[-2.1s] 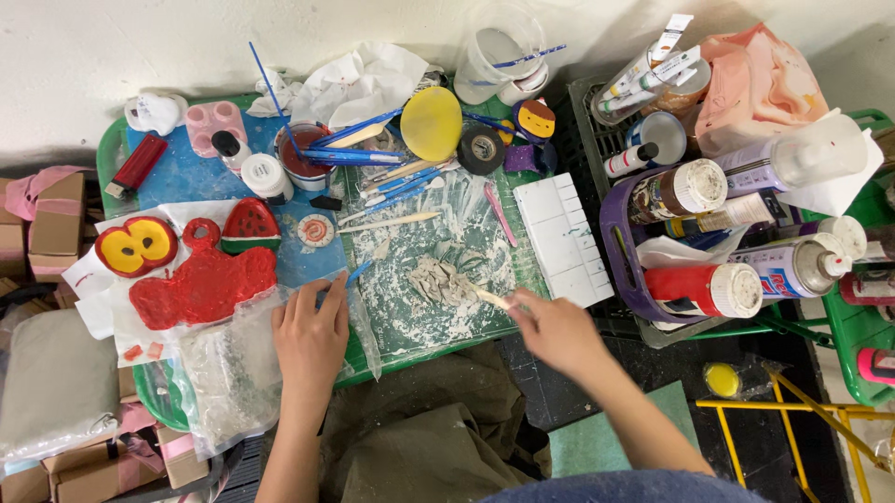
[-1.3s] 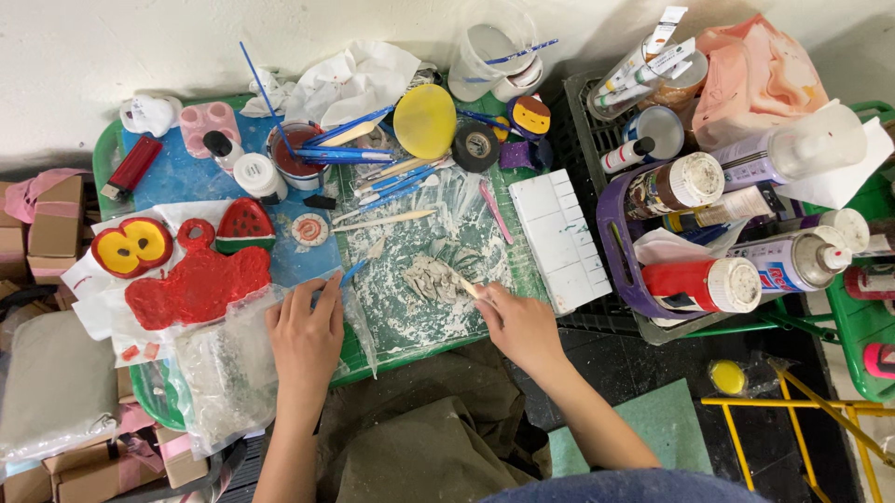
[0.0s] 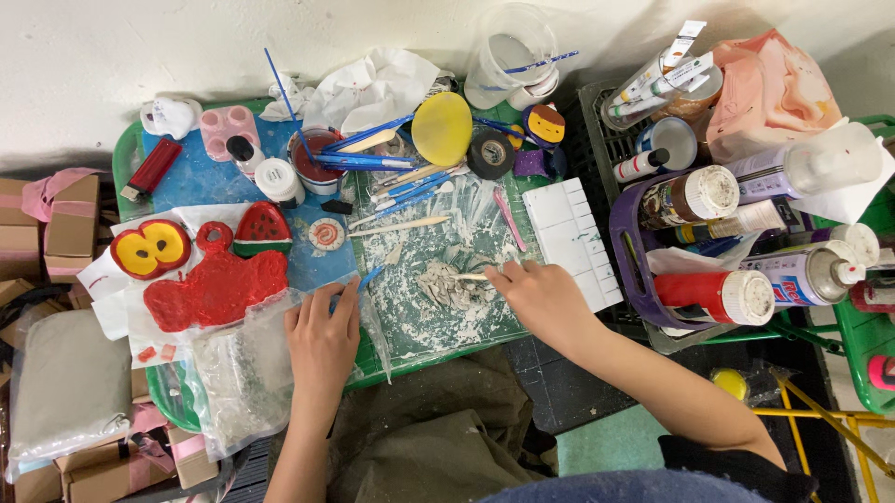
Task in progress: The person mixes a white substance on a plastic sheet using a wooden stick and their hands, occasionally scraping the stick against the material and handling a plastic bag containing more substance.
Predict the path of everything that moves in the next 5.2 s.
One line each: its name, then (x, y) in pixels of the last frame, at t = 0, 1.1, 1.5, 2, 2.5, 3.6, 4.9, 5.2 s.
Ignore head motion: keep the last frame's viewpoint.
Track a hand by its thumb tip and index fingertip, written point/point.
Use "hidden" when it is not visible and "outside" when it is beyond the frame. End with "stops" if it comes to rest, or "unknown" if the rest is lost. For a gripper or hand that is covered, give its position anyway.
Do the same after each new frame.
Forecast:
wooden sculpting stick: (477, 277) (475, 277) (464, 250) (449, 249) (451, 263) (454, 284) (462, 272) (454, 272)
blue paintbrush with white tip: (366, 281) (366, 281) (366, 281) (366, 281) (366, 281) (337, 274) (320, 265) (320, 265)
left hand: (352, 301)/(353, 278) (351, 303)/(352, 280) (352, 300)/(353, 280) (349, 300)/(351, 277) (349, 298)/(350, 276) (335, 282)/(333, 265) (394, 297)/(380, 260) (386, 301)/(380, 262)
right hand: (521, 289)/(495, 265) (521, 282)/(483, 264) (497, 246)/(477, 238) (474, 239)/(451, 243) (494, 258)/(461, 251) (488, 298)/(479, 288) (483, 269)/(472, 268) (466, 267)/(461, 266)

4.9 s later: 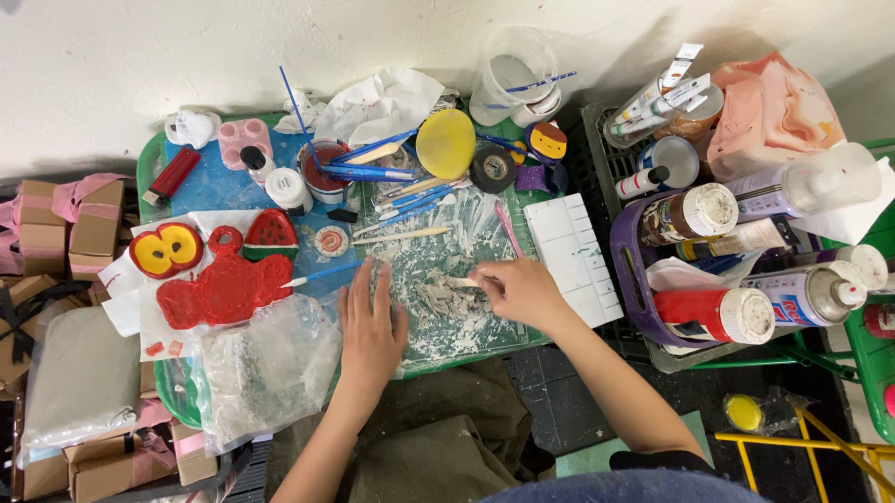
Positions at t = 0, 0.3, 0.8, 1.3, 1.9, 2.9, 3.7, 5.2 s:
wooden sculpting stick: (464, 282) (457, 282) (461, 290) (470, 311) (478, 307) (479, 318) (469, 313) (444, 309)
lump of whitish-grey clay: (446, 295) (446, 296) (443, 297) (446, 302) (448, 299) (468, 298) (467, 303) (464, 313)
left hand: (396, 305)/(384, 268) (389, 308)/(384, 270) (388, 306)/(386, 273) (389, 312)/(394, 282) (391, 310)/(395, 284) (408, 310)/(406, 291) (428, 331)/(443, 306) (428, 339)/(436, 324)
right hand: (485, 280)/(475, 278) (469, 277)/(464, 277) (494, 303)/(466, 291) (500, 319)/(479, 312) (498, 328)/(487, 318) (485, 331)/(477, 331) (466, 329)/(470, 294) (453, 323)/(459, 290)

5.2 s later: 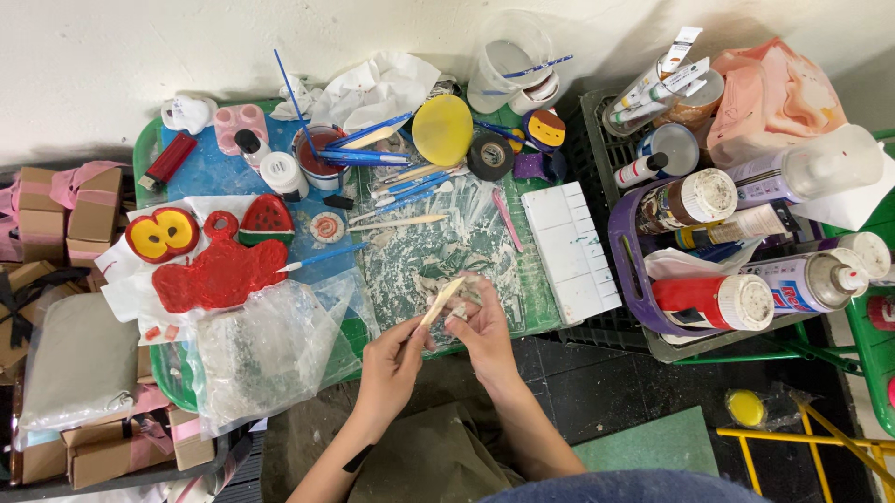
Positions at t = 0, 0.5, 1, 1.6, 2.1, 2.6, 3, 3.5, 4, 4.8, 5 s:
wooden sculpting stick: (439, 303) (442, 314) (443, 321) (379, 273) (356, 283) stops
lump of whitish-grey clay: (460, 307) (462, 299) (487, 286) (454, 297) (445, 296) (431, 287) (426, 291) (457, 299) stops
left hand: (423, 333)/(431, 318) (426, 338)/(433, 323) (424, 346)/(428, 325) (370, 294)/(367, 275) (342, 307)/(342, 286) stops
right hand: (448, 317)/(455, 284) (450, 311)/(468, 274) (465, 293)/(482, 263) (457, 310)/(457, 284) (458, 330)/(457, 291) (412, 314)/(442, 275) (426, 299)/(437, 286) (487, 307)/(494, 287) (468, 318)/(480, 266) (460, 298)/(473, 294) (457, 305)/(472, 298)

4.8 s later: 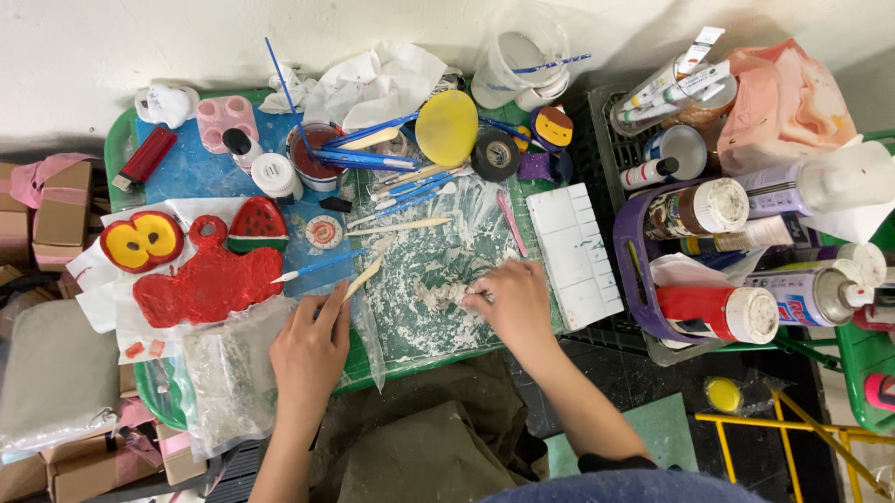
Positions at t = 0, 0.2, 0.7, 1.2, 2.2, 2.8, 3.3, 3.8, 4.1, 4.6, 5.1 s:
wooden sculpting stick: (359, 281) (358, 280) (355, 282) (354, 283) (404, 277) (377, 271) (377, 271) (377, 271) (372, 253) stops
lump of whitish-grey clay: (456, 295) (454, 292) (441, 294) (428, 296) (446, 293) (448, 277) (489, 260) (470, 289) (466, 292) (455, 292) (471, 295)
left hand: (342, 305)/(342, 282) (341, 303)/(339, 283) (342, 303)/(340, 282) (342, 302)/(341, 282) (392, 298)/(388, 274) (430, 356)/(402, 305) (424, 356)/(399, 304) (420, 324)/(396, 294) (425, 312)/(390, 261) (427, 320)/(402, 271) (407, 326)/(387, 283)
right hand: (462, 297)/(475, 292) (459, 303)/(474, 296) (411, 312)/(416, 268) (431, 306)/(429, 292) (445, 316)/(444, 287) (449, 289)/(458, 267) (487, 269)/(486, 253) (475, 298)/(478, 276) (479, 305)/(479, 282) (482, 306)/(470, 279) (475, 321)/(474, 278)

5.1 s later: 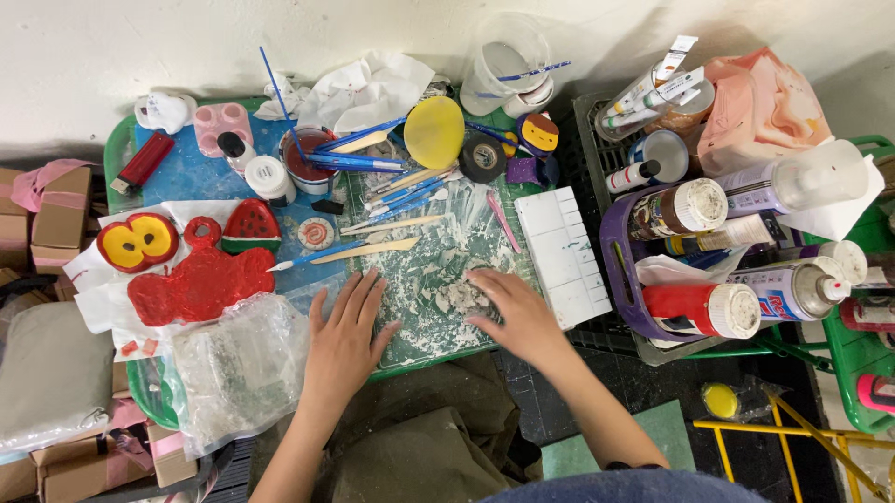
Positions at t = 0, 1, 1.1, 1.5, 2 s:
lump of whitish-grey clay: (464, 295) (463, 299) (462, 300) (478, 297) (472, 312)
left hand: (400, 324)/(380, 282) (370, 305)/(376, 276) stops
right hand: (468, 320)/(467, 277) (484, 309)/(463, 301) (480, 311)/(464, 301) (468, 319)/(481, 275) (466, 318)/(476, 294)

